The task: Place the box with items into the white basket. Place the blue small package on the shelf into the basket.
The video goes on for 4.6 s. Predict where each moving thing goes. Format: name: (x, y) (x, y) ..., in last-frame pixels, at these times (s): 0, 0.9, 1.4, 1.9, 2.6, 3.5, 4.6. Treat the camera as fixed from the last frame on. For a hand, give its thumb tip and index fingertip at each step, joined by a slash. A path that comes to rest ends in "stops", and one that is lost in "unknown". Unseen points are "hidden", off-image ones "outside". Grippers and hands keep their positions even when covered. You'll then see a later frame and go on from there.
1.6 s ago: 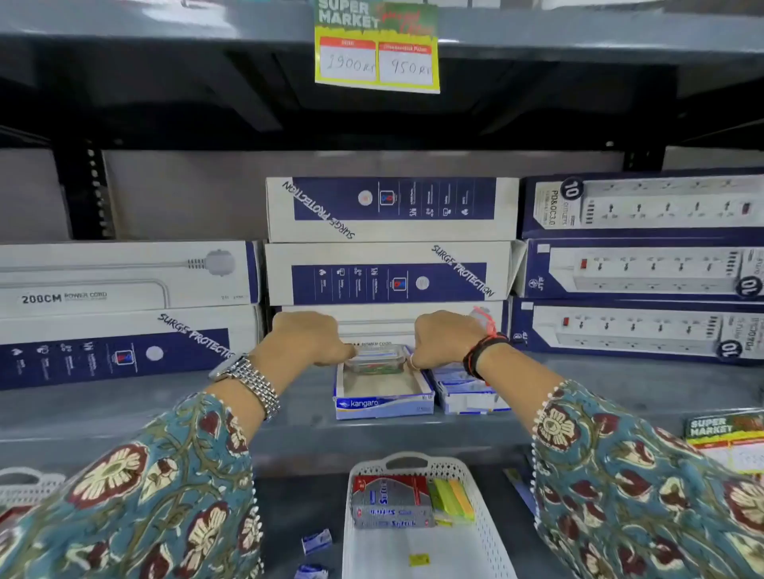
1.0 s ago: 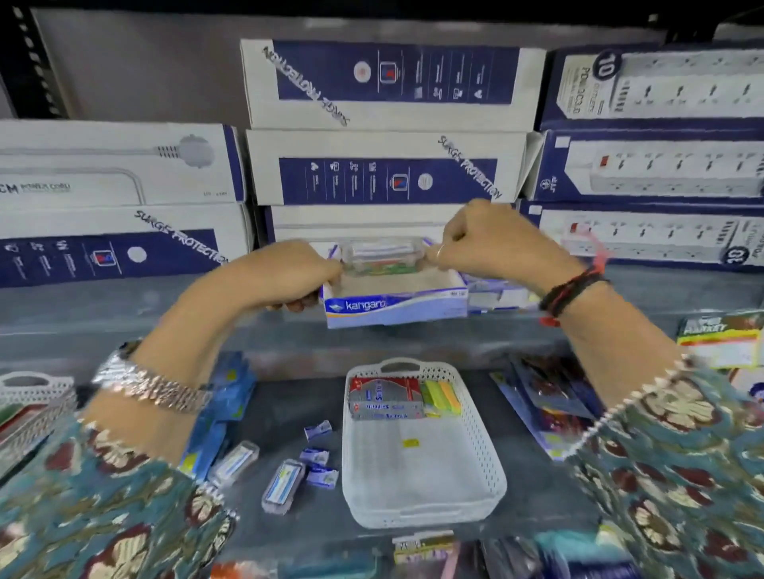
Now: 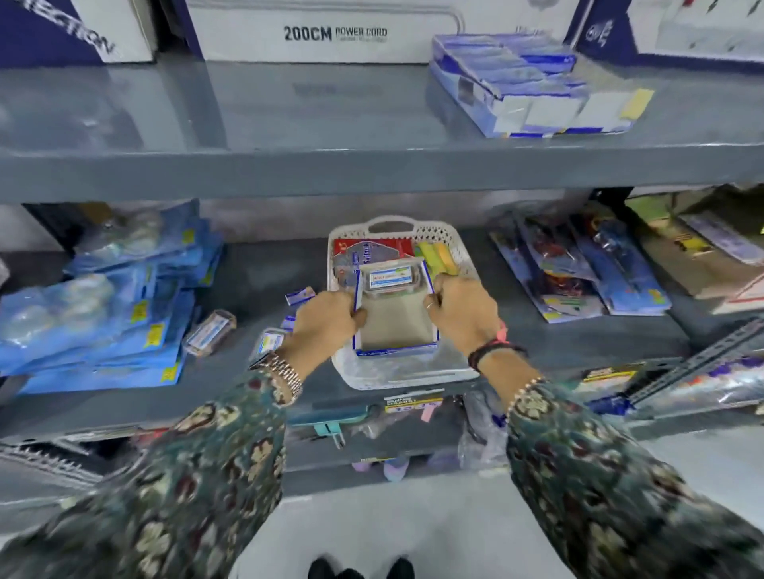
open Kangaro cardboard box with clip case: (395, 313) (387, 342) (411, 355) (411, 355) (411, 355) (411, 355) (401, 327)
box full of blue staple packs: (531, 86) (531, 86) (531, 86) (529, 85) (619, 114) (506, 318) (453, 324)
left hand: (365, 304)/(345, 315) (389, 307)/(371, 321) (499, 98)/(481, 158) (466, 48)/(443, 105) (534, 93)/(523, 132) (457, 320)/(449, 333) (382, 304)/(383, 310)
right hand: (432, 290)/(439, 296) (439, 294)/(442, 300) (630, 68)/(631, 80) (598, 68)/(615, 104) (676, 87)/(724, 126) (537, 317)/(568, 338) (484, 312)/(482, 300)

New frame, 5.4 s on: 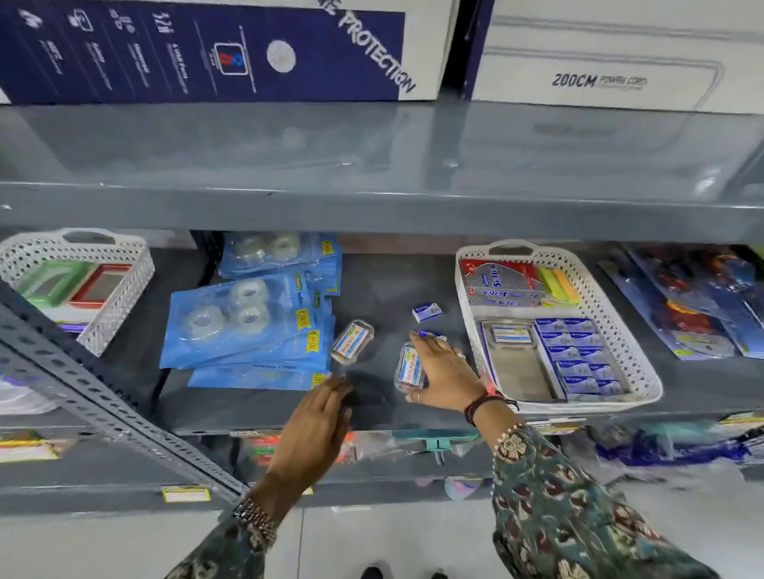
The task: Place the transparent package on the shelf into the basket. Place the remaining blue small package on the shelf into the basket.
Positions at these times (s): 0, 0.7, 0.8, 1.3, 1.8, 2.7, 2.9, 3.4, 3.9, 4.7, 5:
transparent plastic clip case: (411, 367) (520, 334) (520, 347) (513, 356) stops
transparent plastic clip case: (352, 341) (352, 341) (352, 341) (352, 341) (353, 340) (444, 294) (513, 326) (518, 379) (519, 382) (527, 375) (527, 375)
left hand: (349, 406)/(348, 389) (355, 419)/(343, 382) (356, 420)/(343, 382) (359, 418)/(348, 382) (362, 416)/(349, 381) (366, 412)/(346, 382) (383, 395)/(360, 370) (394, 386)/(372, 364) stops
right hand: (404, 394)/(413, 332) (488, 344)/(545, 326) (491, 356)/(545, 346) (507, 340)/(533, 337) (354, 352)/(364, 324) (421, 303)/(449, 294) (488, 334)/(520, 333) (496, 378)/(535, 369) (526, 372)/(538, 370) (474, 326)/(472, 304) (443, 369)/(450, 345)

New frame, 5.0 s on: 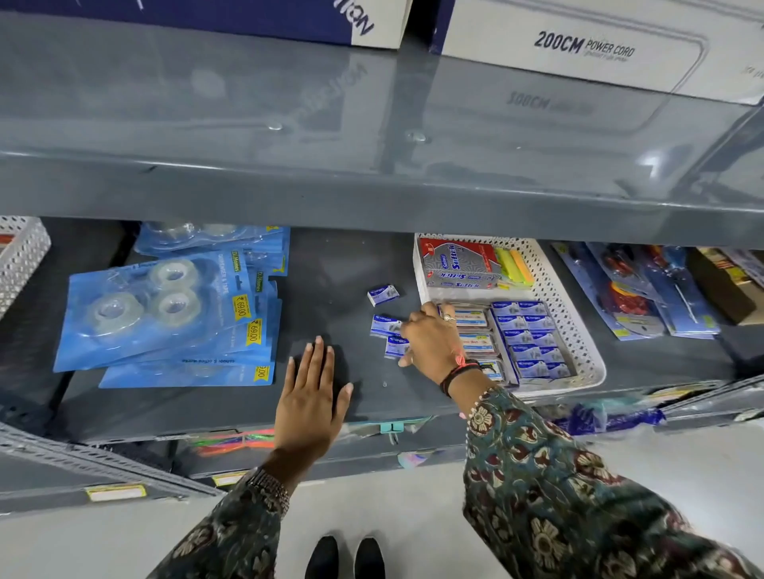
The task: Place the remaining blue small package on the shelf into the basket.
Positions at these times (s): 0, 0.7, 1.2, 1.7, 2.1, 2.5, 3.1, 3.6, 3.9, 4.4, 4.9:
small blue staple pack: (396, 347) (479, 311) (562, 330) hidden hidden hidden hidden hidden hidden hidden hidden
small blue staple pack: (386, 326) (386, 326) (386, 326) (386, 326) (386, 325) (384, 316) (558, 348) (560, 355) hidden hidden hidden
left hand: (347, 382)/(325, 356) (356, 367)/(339, 342) (362, 360)/(349, 333) (358, 361)/(341, 335) stops
right hand: (401, 359)/(409, 333) (508, 328)/(486, 298) (581, 341)/(547, 321) (500, 289)/(493, 274) (402, 330)/(401, 318) (413, 338)/(399, 316) (594, 352)/(560, 331) (575, 361)/(558, 342) (515, 295)/(506, 274) (401, 294)/(385, 278) (400, 300)/(391, 286)

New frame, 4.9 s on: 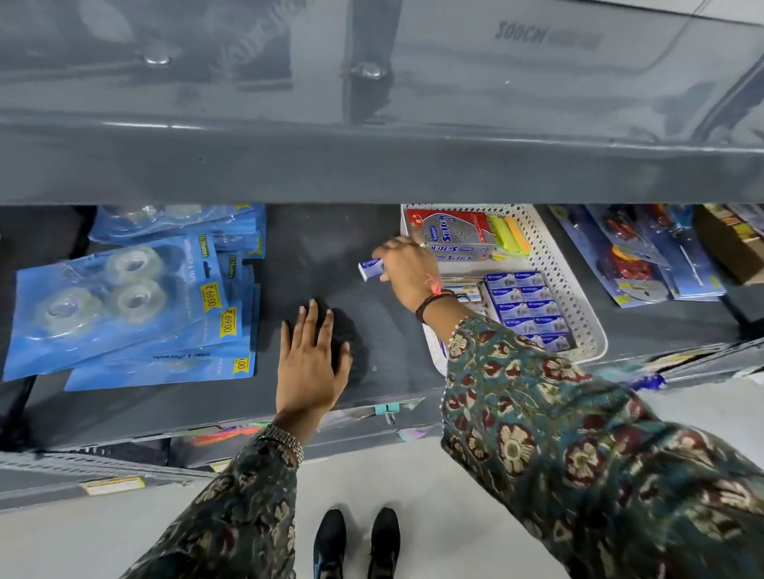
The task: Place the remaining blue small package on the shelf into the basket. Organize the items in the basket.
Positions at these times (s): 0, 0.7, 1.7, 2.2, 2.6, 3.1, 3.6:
open Kangaro cardboard box with clip case: (467, 298) (467, 298) (467, 298) (477, 325) (475, 326) (463, 325) (463, 330)
box full of blue staple packs: (529, 310) (529, 310) (529, 310) (520, 316) (529, 319) (527, 319) (529, 327)
small blue staple pack: (372, 269) (561, 335) hidden hidden hidden hidden hidden
left hand: (343, 343)/(326, 315) (344, 346)/(325, 320) (491, 297)/(473, 259) (529, 339)/(476, 281) (523, 313)/(470, 266) (490, 302)/(465, 270) (492, 300)/(465, 272)
right hand: (391, 276)/(381, 261) (590, 331)/(562, 317) (562, 335)/(521, 261) (555, 316)/(518, 260) (526, 328)/(515, 258) (518, 326)/(508, 265) (519, 321)/(515, 270)

